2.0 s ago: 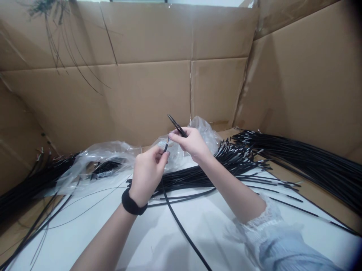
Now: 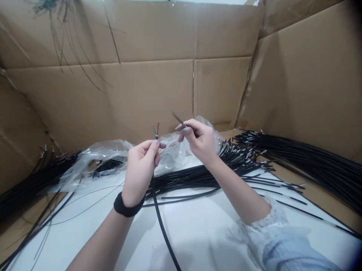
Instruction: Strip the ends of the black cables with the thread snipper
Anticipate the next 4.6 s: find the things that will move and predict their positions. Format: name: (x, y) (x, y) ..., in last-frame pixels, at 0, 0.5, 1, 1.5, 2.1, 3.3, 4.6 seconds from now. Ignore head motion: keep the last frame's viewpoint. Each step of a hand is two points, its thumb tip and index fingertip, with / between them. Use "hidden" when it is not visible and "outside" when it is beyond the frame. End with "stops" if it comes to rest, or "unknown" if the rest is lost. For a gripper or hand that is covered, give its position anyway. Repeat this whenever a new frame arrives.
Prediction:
black thread snipper: (182, 123) (173, 138) (170, 139) (169, 139) (186, 124) (189, 121) (212, 113)
left hand: (161, 141)/(166, 149) (163, 144)/(166, 150) (158, 146)/(156, 148) (157, 144)/(154, 147) (162, 144)/(161, 151) (168, 151)/(164, 155) (175, 153)/(173, 173)
right hand: (178, 130)/(176, 133) (165, 141)/(168, 144) (162, 140)/(167, 150) (162, 140)/(169, 149) (179, 128)/(191, 137) (171, 131)/(175, 134) (184, 125)/(185, 133)

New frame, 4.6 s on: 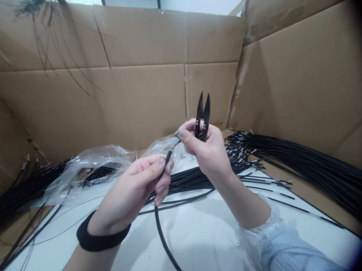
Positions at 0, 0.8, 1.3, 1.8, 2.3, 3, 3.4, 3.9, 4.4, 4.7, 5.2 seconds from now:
black thread snipper: (203, 117) (189, 123) (186, 125) (183, 128) (183, 128) (185, 126) (183, 126) (179, 133) (172, 134) (177, 131) (180, 132)
black cable: (157, 220) (149, 231) (147, 228) (151, 236) (152, 236) (144, 222) (157, 218) (156, 226) (151, 235) (158, 223) (154, 225)
left hand: (168, 159)/(167, 179) (162, 161)/(163, 163) (163, 162)/(161, 166) (163, 163)/(162, 166) (162, 165)/(164, 170) (161, 158)/(160, 164) (164, 154)/(173, 166) (159, 161)/(158, 162) (155, 162)/(155, 171) (165, 159)/(164, 171) (167, 164)/(171, 180)
right hand: (176, 130)/(178, 137) (168, 144)/(170, 141) (169, 147)/(168, 142) (170, 149)/(170, 144) (171, 149)/(174, 146) (168, 145)/(162, 144) (163, 144)/(160, 143) (164, 147)/(171, 151) (163, 148)/(169, 151) (162, 150)/(164, 148) (163, 157)/(161, 148)

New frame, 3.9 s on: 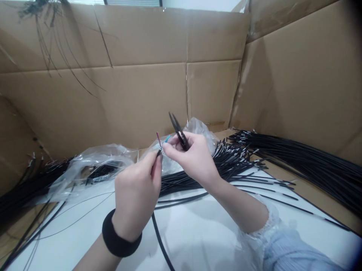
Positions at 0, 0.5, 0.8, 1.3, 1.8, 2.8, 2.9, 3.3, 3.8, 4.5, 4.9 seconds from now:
black thread snipper: (179, 132) (172, 133) (177, 130) (180, 131) (175, 131) (182, 130) (181, 130) (182, 129) (175, 134) (180, 128) (180, 132)
black cable: (155, 224) (151, 233) (158, 221) (153, 223) (160, 220) (170, 223) (170, 223) (173, 219) (169, 223) (163, 221) (156, 222)
left hand: (159, 160)/(159, 161) (155, 161)/(155, 170) (165, 158)/(164, 170) (167, 163)/(170, 179) (164, 159)/(167, 174) (159, 162)/(158, 170) (159, 162)/(158, 167) (167, 160)/(166, 178) (164, 165)/(160, 176) (169, 162)/(163, 182) (167, 164)/(164, 182)
right hand: (164, 145)/(170, 150) (163, 147)/(169, 150) (162, 149)/(164, 147) (162, 156)/(161, 147) (160, 153)/(164, 152) (159, 150)/(171, 154) (159, 149)/(170, 153) (159, 149)/(164, 148) (167, 149)/(174, 152) (163, 148)/(159, 142) (165, 155)/(166, 150)

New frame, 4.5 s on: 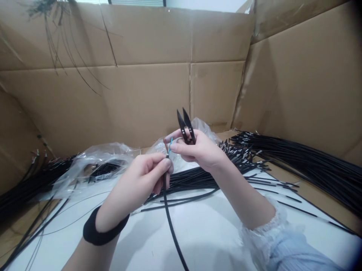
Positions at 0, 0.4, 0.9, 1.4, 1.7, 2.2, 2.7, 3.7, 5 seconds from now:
black thread snipper: (186, 127) (186, 131) (189, 128) (189, 124) (219, 107) (199, 136) (199, 123) (225, 107) (152, 181)
black cable: (169, 218) (162, 219) (157, 220) (165, 223) (163, 219) (161, 210) (175, 206) (238, 106) (217, 215)
left hand: (174, 160)/(168, 181) (173, 162)/(169, 180) (170, 167)/(163, 188) (169, 159)/(166, 163) (167, 160)/(163, 167) (158, 149)/(156, 145) (129, 139)/(121, 134) (145, 217)/(156, 207) (137, 187)/(143, 191)
right hand: (170, 146)/(164, 141) (171, 153)/(171, 149) (170, 152)/(173, 150) (173, 142)/(180, 144) (200, 117)/(212, 124) (198, 143)/(199, 145) (192, 130)/(187, 138) (211, 112)/(207, 112) (150, 194)/(149, 197)

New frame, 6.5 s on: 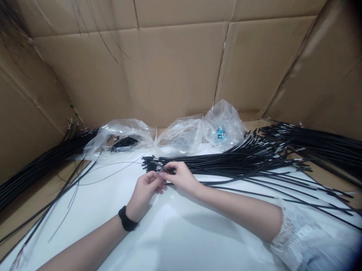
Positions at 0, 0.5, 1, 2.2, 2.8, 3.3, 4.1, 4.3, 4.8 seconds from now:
black thread snipper: (168, 170) (167, 166) (168, 172) (168, 164) (171, 166) (171, 163) (168, 166) (169, 166) (172, 164)
black cable: (226, 207) (164, 178) (164, 179) (164, 176) (166, 182) (168, 182) (218, 212) (221, 215) (216, 212)
left hand: (164, 177)/(163, 181) (163, 175)/(160, 177) (162, 176)/(159, 180) (163, 174)/(162, 175) (165, 179)/(166, 183) (164, 172)/(162, 173) (162, 174)/(161, 176) (161, 174)/(161, 176) (163, 173)/(162, 179)
right hand: (160, 174)/(162, 176) (161, 170)/(163, 175) (161, 176)/(162, 177) (162, 170)/(164, 173) (166, 172)/(167, 174) (165, 168)/(168, 173) (165, 174)/(166, 179) stops

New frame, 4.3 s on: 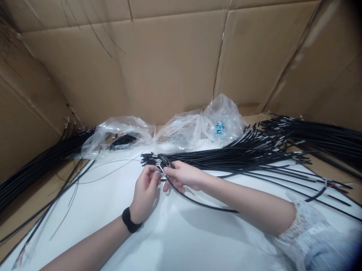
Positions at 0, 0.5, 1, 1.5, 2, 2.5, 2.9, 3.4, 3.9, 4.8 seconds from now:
black thread snipper: (168, 163) (170, 160) (167, 161) (167, 163) (166, 164) (169, 163) (170, 161) (173, 160) (194, 130) (196, 120)
black cable: (221, 209) (216, 207) (214, 205) (208, 203) (201, 202) (196, 203) (211, 207) (218, 210) (235, 189) (230, 179)
left hand: (160, 171)/(159, 173) (162, 169)/(161, 175) (160, 173)/(162, 167) (160, 173)/(161, 172) (159, 175)/(160, 180) (161, 177)/(162, 182) (159, 175)/(162, 171) (160, 172)/(161, 172) (180, 132)/(182, 136) (178, 129)/(178, 133)
right hand: (163, 170)/(164, 177) (166, 170)/(167, 171) (161, 171)/(165, 169) (161, 172)/(163, 171) (161, 171)/(162, 171) (162, 169)/(165, 173) (163, 168)/(164, 168) (162, 169)/(169, 172) (181, 133)/(182, 135) (184, 124)/(187, 131)

